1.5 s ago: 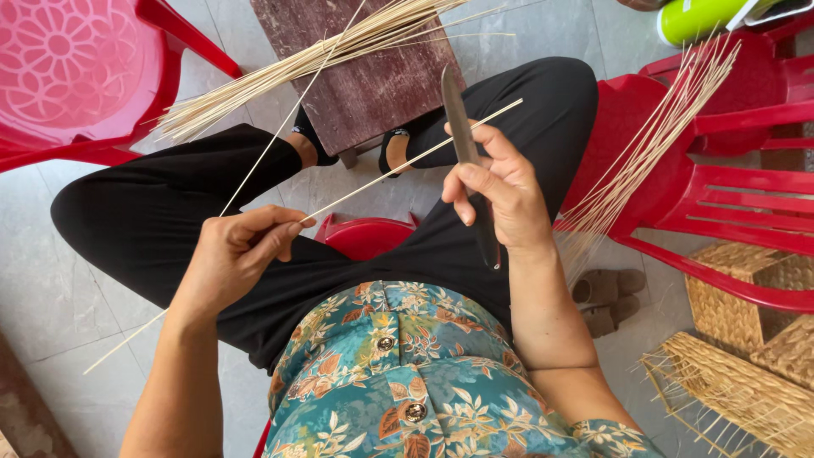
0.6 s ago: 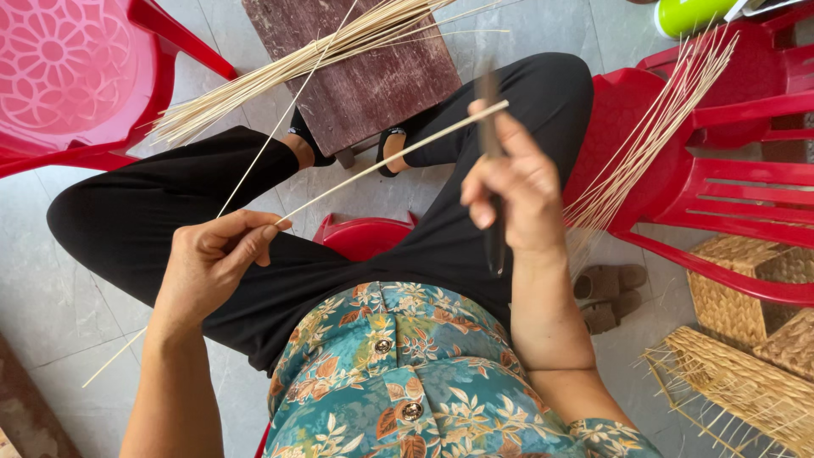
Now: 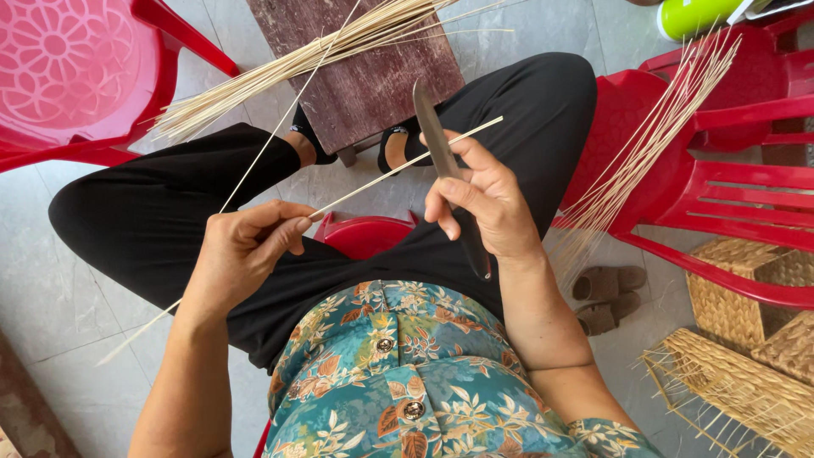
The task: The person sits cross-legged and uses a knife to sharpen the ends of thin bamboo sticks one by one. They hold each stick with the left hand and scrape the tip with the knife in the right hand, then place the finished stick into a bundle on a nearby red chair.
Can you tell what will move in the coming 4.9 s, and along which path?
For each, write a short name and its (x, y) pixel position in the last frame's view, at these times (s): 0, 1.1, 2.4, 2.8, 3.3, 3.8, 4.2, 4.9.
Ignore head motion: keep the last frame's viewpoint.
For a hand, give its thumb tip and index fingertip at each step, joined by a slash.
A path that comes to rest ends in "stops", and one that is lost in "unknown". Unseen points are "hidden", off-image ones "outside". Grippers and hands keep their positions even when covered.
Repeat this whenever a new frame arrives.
knife with dark handle: (452, 181) (468, 174) (492, 166) (474, 167) (419, 197) (450, 178) (518, 142) (448, 174)
thin bamboo stick: (295, 225) (287, 222) (278, 217) (294, 222) (328, 200) (319, 209) (303, 208) (347, 190)
left hand: (303, 224)/(314, 215) (296, 218)/(303, 214) (278, 213)/(287, 209) (301, 217)/(309, 212) (327, 202)/(335, 199) (323, 206)/(332, 203) (308, 205)/(317, 202) (327, 202)/(336, 202)
right hand: (446, 181)/(430, 139) (464, 174)/(451, 127) (487, 170)/(478, 109) (470, 169)/(458, 124) (411, 202)/(396, 156) (446, 178)/(433, 136) (514, 140)/(516, 80) (439, 176)/(429, 132)

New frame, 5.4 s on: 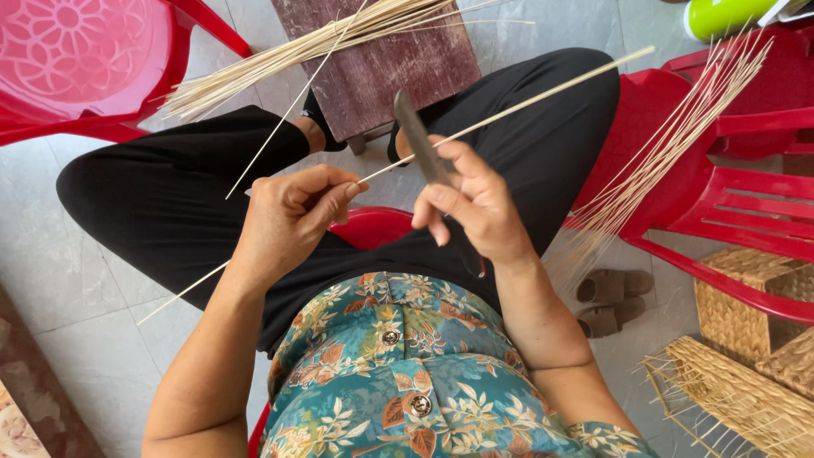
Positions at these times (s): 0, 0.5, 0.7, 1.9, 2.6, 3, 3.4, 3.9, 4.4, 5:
knife with dark handle: (439, 183) (453, 180) (427, 194) (454, 177) (456, 176) (450, 178) (430, 189) (425, 194) (462, 170) (468, 157)
thin bamboo stick: (387, 168) (374, 171) (391, 171) (410, 148) (447, 132) (450, 132) (453, 134) (468, 120) (471, 122) (465, 109)
left hand: (351, 189)/(358, 189) (343, 188)/(352, 189) (356, 191)/(365, 191) (348, 185)/(355, 188) (350, 188)/(357, 189) (348, 188)/(355, 189) (359, 185)/(363, 184) (368, 177)/(373, 174) (353, 183)/(357, 180) (339, 181)/(347, 179)
right hand: (434, 190)/(424, 142) (452, 185)/(446, 128) (422, 197)/(410, 153) (448, 184)/(436, 130) (448, 179)/(437, 131) (445, 180)/(434, 132) (428, 194)/(417, 148) (423, 198)/(411, 146) (453, 170)/(445, 124) (459, 157)/(449, 106)

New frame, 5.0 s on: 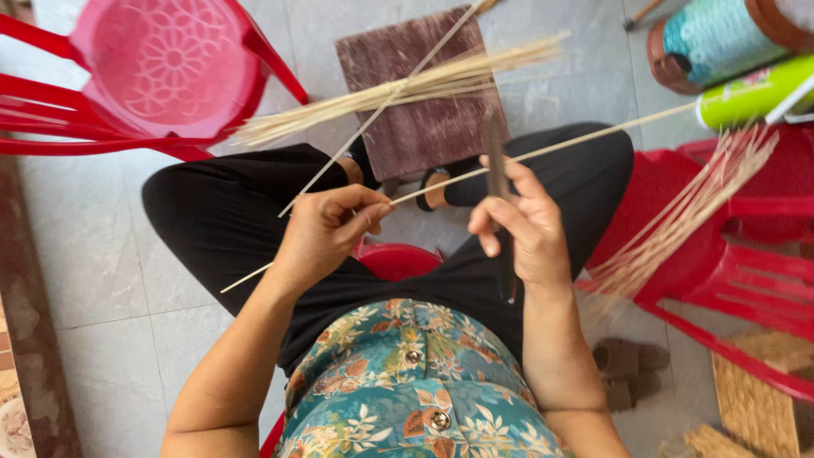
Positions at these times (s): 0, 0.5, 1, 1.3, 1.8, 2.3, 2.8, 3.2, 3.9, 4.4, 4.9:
knife with dark handle: (500, 204) (496, 208) (455, 219) (463, 213) (452, 223) (440, 233) (478, 213) (459, 222) (452, 226) (448, 230) (463, 223)
thin bamboo stick: (502, 163) (507, 167) (512, 160) (509, 157) (514, 163) (512, 167) (522, 161) (522, 157) (534, 156) stops
left hand: (384, 208)/(391, 208) (393, 210)/(396, 208) (394, 211)/(398, 207) (389, 211)/(394, 209) (396, 213)/(399, 211) (401, 214)/(406, 210) (392, 216)/(395, 215) (395, 217)/(398, 217) (399, 212)/(403, 210) stops
right hand: (493, 202)/(488, 159) (487, 203)/(480, 164) (446, 218)/(440, 176) (458, 215)/(453, 171) (447, 227)/(440, 187) (441, 234)/(433, 190) (470, 216)/(464, 174) (453, 224)/(445, 187) (453, 229)/(448, 188) (445, 232)/(440, 189) (456, 224)/(449, 189)

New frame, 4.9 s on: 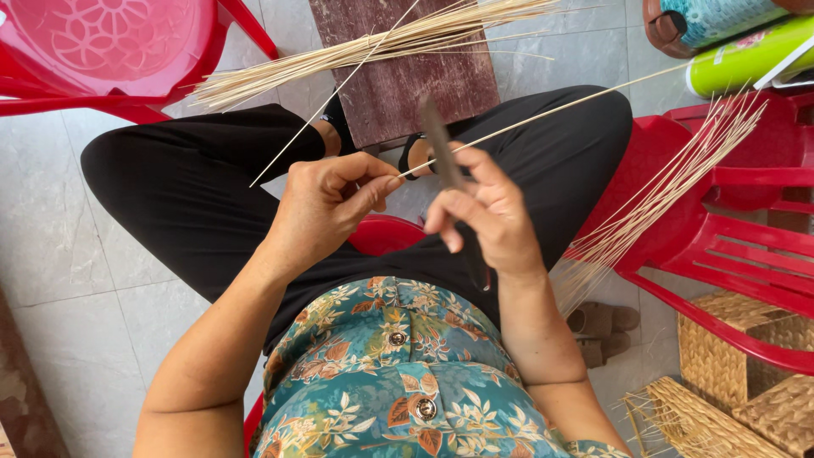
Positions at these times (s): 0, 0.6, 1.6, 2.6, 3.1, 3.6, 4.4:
knife with dark handle: (455, 192) (463, 186) (432, 204) (515, 178) (628, 274) (619, 283) (437, 194)
thin bamboo stick: (539, 116) (541, 114) (566, 113) (561, 113) (697, 207) hidden hidden
thin bamboo stick: (366, 57) (366, 57) (366, 57) (366, 57) (366, 57) (373, 51) (437, 141)
left hand: (392, 182)/(397, 179) (387, 178)/(389, 176) (396, 179)/(399, 177) (433, 219)/(436, 215) (348, 133)/(344, 118) (335, 115)/(329, 105) (364, 203)/(371, 204)
right hand: (448, 194)/(440, 154) (458, 189)/(453, 137) (428, 205)/(421, 158) (498, 175)/(497, 156) (621, 259)/(620, 250) (624, 258)/(617, 255) (429, 190)/(413, 140)

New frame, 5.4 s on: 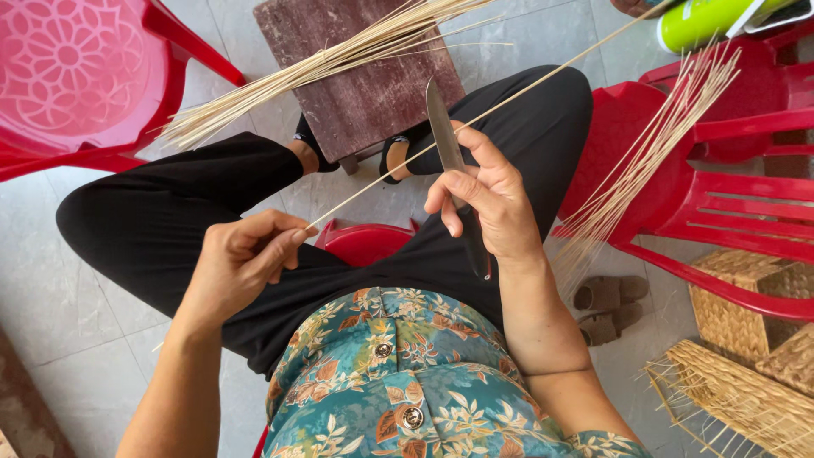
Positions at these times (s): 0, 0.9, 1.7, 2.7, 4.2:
knife with dark handle: (458, 178) (540, 158) (467, 183) (523, 162) (489, 172)
thin bamboo stick: (439, 142) (348, 200) (340, 217) (319, 216) (300, 246)
left hand: (300, 231)/(309, 234) (243, 253)/(254, 251) (352, 214)/(354, 207) (317, 215)/(322, 213) (330, 223)/(338, 226)
right hand: (450, 173)/(442, 126) (539, 149)/(540, 97) (462, 180)/(455, 129) (522, 157)/(521, 96) (485, 170)/(476, 125)

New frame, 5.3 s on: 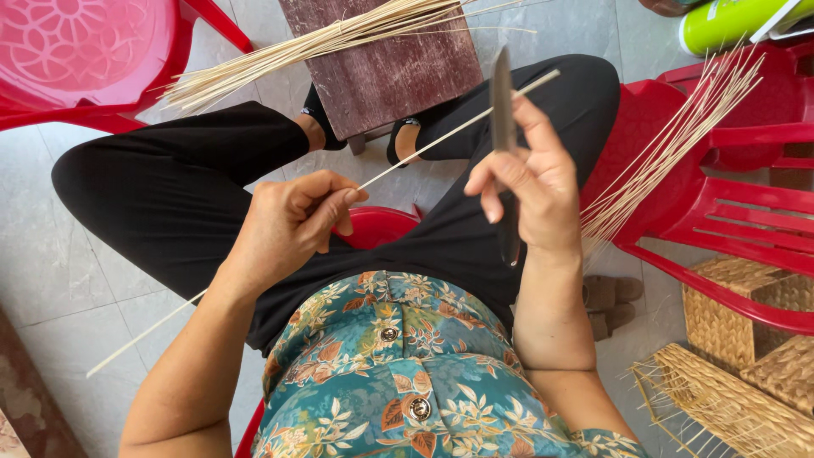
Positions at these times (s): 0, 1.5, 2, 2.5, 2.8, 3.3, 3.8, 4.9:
knife with dark handle: (505, 156) (433, 195) (478, 172) (433, 191) (458, 176) (431, 196) (441, 189) (451, 186)
thin bamboo stick: (320, 215) (415, 157) (398, 167) (437, 146) (430, 150) (434, 146) (456, 134) (475, 126)
left hand: (352, 192)/(362, 199) (381, 185)/(381, 180) (371, 185)/(372, 183) (381, 179)/(384, 178) (374, 183)/(375, 182) (384, 177)/(387, 173) (378, 181)/(381, 176) (385, 178)/(387, 173)
right hand: (500, 152)/(503, 93) (430, 197)/(419, 152) (472, 172)/(468, 116) (430, 192)/(422, 147) (452, 178)/(441, 135) (426, 194)/(415, 147) (433, 189)/(420, 146) (438, 185)/(429, 137)

